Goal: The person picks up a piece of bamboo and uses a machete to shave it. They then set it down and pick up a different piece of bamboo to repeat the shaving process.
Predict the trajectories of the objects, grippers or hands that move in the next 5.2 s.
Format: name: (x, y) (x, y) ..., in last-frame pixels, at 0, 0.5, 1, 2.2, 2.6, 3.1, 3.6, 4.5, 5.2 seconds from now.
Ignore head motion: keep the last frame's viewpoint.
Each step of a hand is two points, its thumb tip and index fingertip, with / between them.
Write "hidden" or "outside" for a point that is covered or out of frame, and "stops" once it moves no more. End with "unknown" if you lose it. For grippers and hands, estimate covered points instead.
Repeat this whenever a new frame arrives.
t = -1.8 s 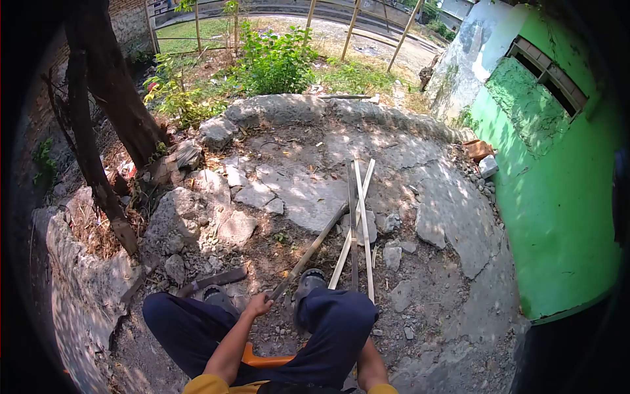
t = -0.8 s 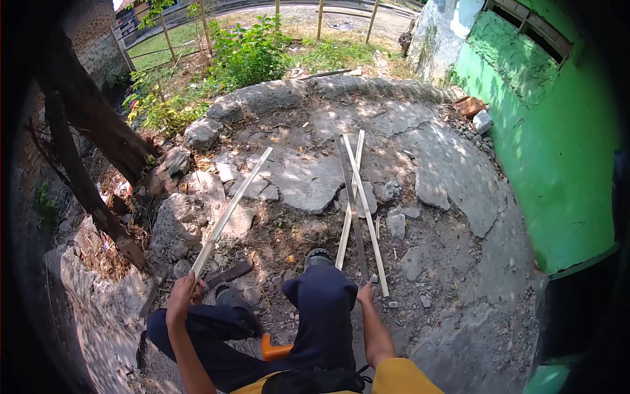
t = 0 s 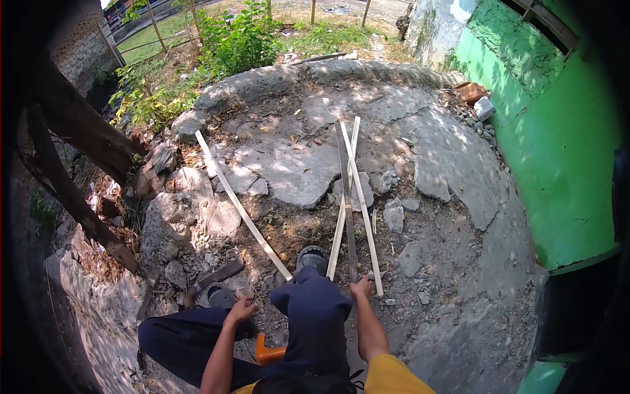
machete: (217, 276) (217, 276) (217, 276) (217, 276) (217, 276) (209, 281) (211, 283) (167, 243) (298, 220)
bamboo strip with dark back: (348, 202) (344, 204) (344, 200) (246, 203) stops
pale bamboo strip: (344, 200) (347, 200) (348, 196) (246, 174) stops
pale bamboo strip: (363, 207) (363, 207) (363, 207) (361, 199) (351, 185) (270, 190) stops
left hand: (256, 302)/(251, 296) (262, 304)/(260, 302) (263, 304)/(262, 302) (264, 283)/(264, 287) (255, 279)/(260, 283) (215, 287)/(209, 283) (198, 289)/(194, 285) (156, 259)/(153, 252) (314, 272)/(284, 256)
right hand: (349, 282)/(364, 276) (333, 267)/(345, 263) (335, 267)/(343, 266) (363, 278)/(378, 272) (346, 259)/(350, 256) (292, 259)/(297, 242) (343, 278)/(346, 263) (362, 224)/(358, 217) (286, 251)/(277, 257)

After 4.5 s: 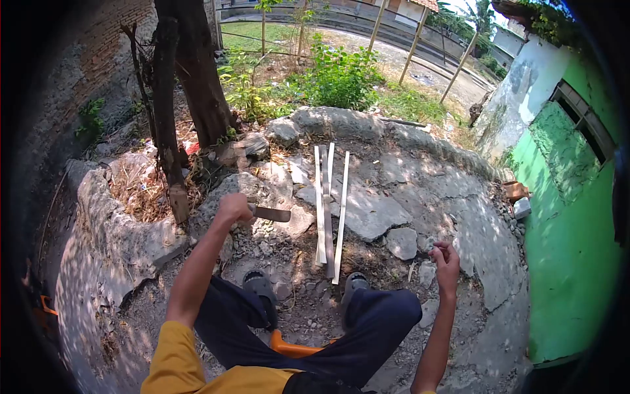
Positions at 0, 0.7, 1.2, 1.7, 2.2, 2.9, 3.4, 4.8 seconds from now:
machete: (260, 212) (393, 226) (435, 225) (415, 229) (426, 223) (436, 218) (433, 216) (444, 214)
bamboo strip with dark back: (327, 212) (327, 212) (327, 212) (328, 205) (314, 180) (319, 145) (219, 168) (283, 173)
pale bamboo strip: (343, 217) (343, 217) (345, 211) (343, 207) (337, 183) (340, 189) stops
left hand: (243, 220)/(239, 213) (399, 268)/(384, 251) (352, 278)/(354, 265) (332, 270)/(335, 267) (314, 219)/(319, 217) (319, 121)/(317, 118) unknown
right hand: (435, 248)/(432, 244) (389, 247)/(376, 252) (423, 235)/(419, 235) (414, 241)/(411, 241) (418, 243)/(414, 241) (416, 254)/(413, 245) (418, 255)/(414, 246) (431, 255)/(426, 247)

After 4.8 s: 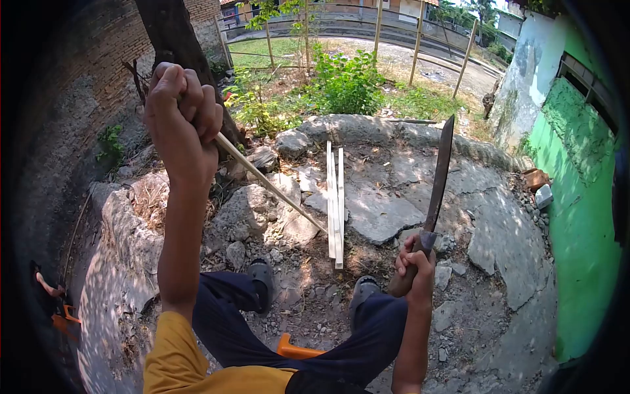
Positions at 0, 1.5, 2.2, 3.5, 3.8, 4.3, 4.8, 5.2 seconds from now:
machete: (434, 207) (355, 220) (306, 266) (302, 253) (296, 249) (281, 258) (291, 273) (285, 280)
bamboo strip with dark back: (261, 179) (262, 239) (255, 238) (239, 235) (211, 209) (229, 273) (251, 291) (258, 291)
left hand: (177, 63)/(177, 94) (264, 296)/(270, 282) (258, 308)/(264, 300) (133, 273)/(175, 255) (89, 131)/(117, 160) (87, 221)/(106, 246) (87, 273)/(111, 294) (85, 283)/(118, 298)
right hand: (411, 251)/(408, 242) (357, 263)/(362, 257) (334, 290)/(338, 277) (311, 297)/(309, 287) (303, 295)/(299, 287) (291, 301)/(292, 298) (297, 316)/(304, 316) (301, 316)/(307, 311)

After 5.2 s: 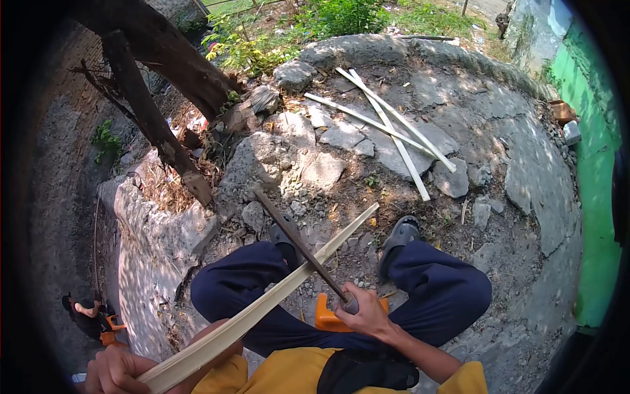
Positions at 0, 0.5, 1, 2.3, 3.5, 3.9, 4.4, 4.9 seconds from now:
machete: (313, 260) (317, 255) (338, 241) (312, 250) (290, 259) (296, 254) (306, 251) (311, 251)
bamboo strip with dark back: (281, 291) (276, 289) (251, 287) (258, 286) (269, 297) (268, 298) (270, 295) (270, 293)
right hand: (338, 303)/(345, 295) (342, 303)/(347, 293) (344, 291)/(350, 292) (338, 300)/(344, 289) (332, 309)/(339, 297) (334, 306)/(342, 294) (340, 303)/(345, 291) (343, 296)/(347, 284)

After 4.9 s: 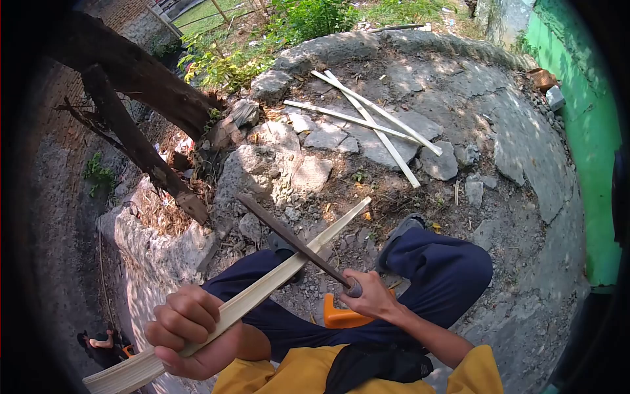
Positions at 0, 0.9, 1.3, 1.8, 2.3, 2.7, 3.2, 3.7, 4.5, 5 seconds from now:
machete: (305, 251) (349, 245) (350, 240) (342, 237) (304, 251) (305, 246) (322, 238) (314, 247) (326, 241) (325, 241)
bamboo strip with dark back: (261, 290) (214, 266) (207, 257) (205, 258) (216, 268) (220, 268) (237, 281) (234, 288) (246, 292) (248, 286)
left hand: (153, 346)/(181, 342) (101, 280)/(140, 278) (99, 284)/(134, 260) (108, 300)/(126, 275) (108, 313)/(140, 298) (109, 319)/(148, 306) (146, 366)/(151, 314) (140, 331)/(171, 323) (149, 338)/(179, 333) (141, 327)/(172, 326)
right hand: (342, 291)/(345, 278) (354, 270)/(356, 271) (352, 269)/(354, 271) (346, 276)/(352, 277) (340, 289)/(346, 277) (337, 291)/(343, 282) (337, 286)/(340, 278) (338, 296)/(343, 288) (351, 290)/(354, 272) (349, 284)/(353, 274)

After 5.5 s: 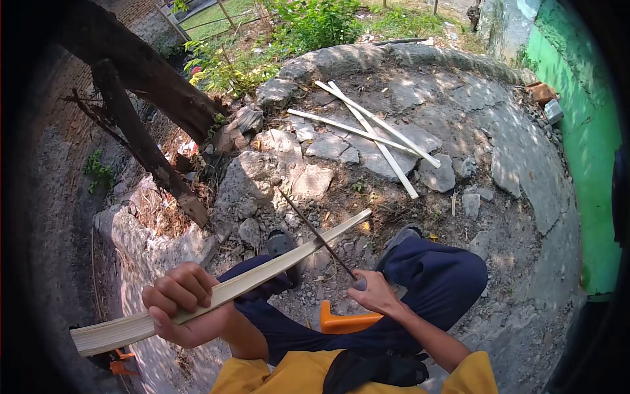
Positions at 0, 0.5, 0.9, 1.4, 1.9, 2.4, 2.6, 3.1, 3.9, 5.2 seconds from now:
machete: (327, 246) (322, 248) (313, 252) (290, 256) (330, 234) (314, 238) (309, 241) (268, 275) (274, 280) (291, 266)
bamboo strip with dark back: (256, 277) (257, 278) (258, 281) (260, 269) (254, 262) (203, 242) (213, 262) (237, 286) (255, 290) hidden
left hand: (145, 306)/(174, 311) (149, 311)/(177, 315) (146, 308)/(177, 316) (143, 296)/(169, 305) (124, 275)/(148, 288) (99, 266)/(113, 188) (134, 288)/(151, 243) (171, 335)/(200, 322) (207, 366)/(232, 346) unknown
right hand: (348, 288)/(352, 277) (345, 292)/(348, 281) (344, 296)/(347, 285) (331, 300)/(334, 286) (344, 271)/(349, 261) (333, 279)/(339, 279) (331, 283)/(336, 281) (309, 307)/(312, 300) (318, 311)/(320, 303) (324, 297)/(327, 292)

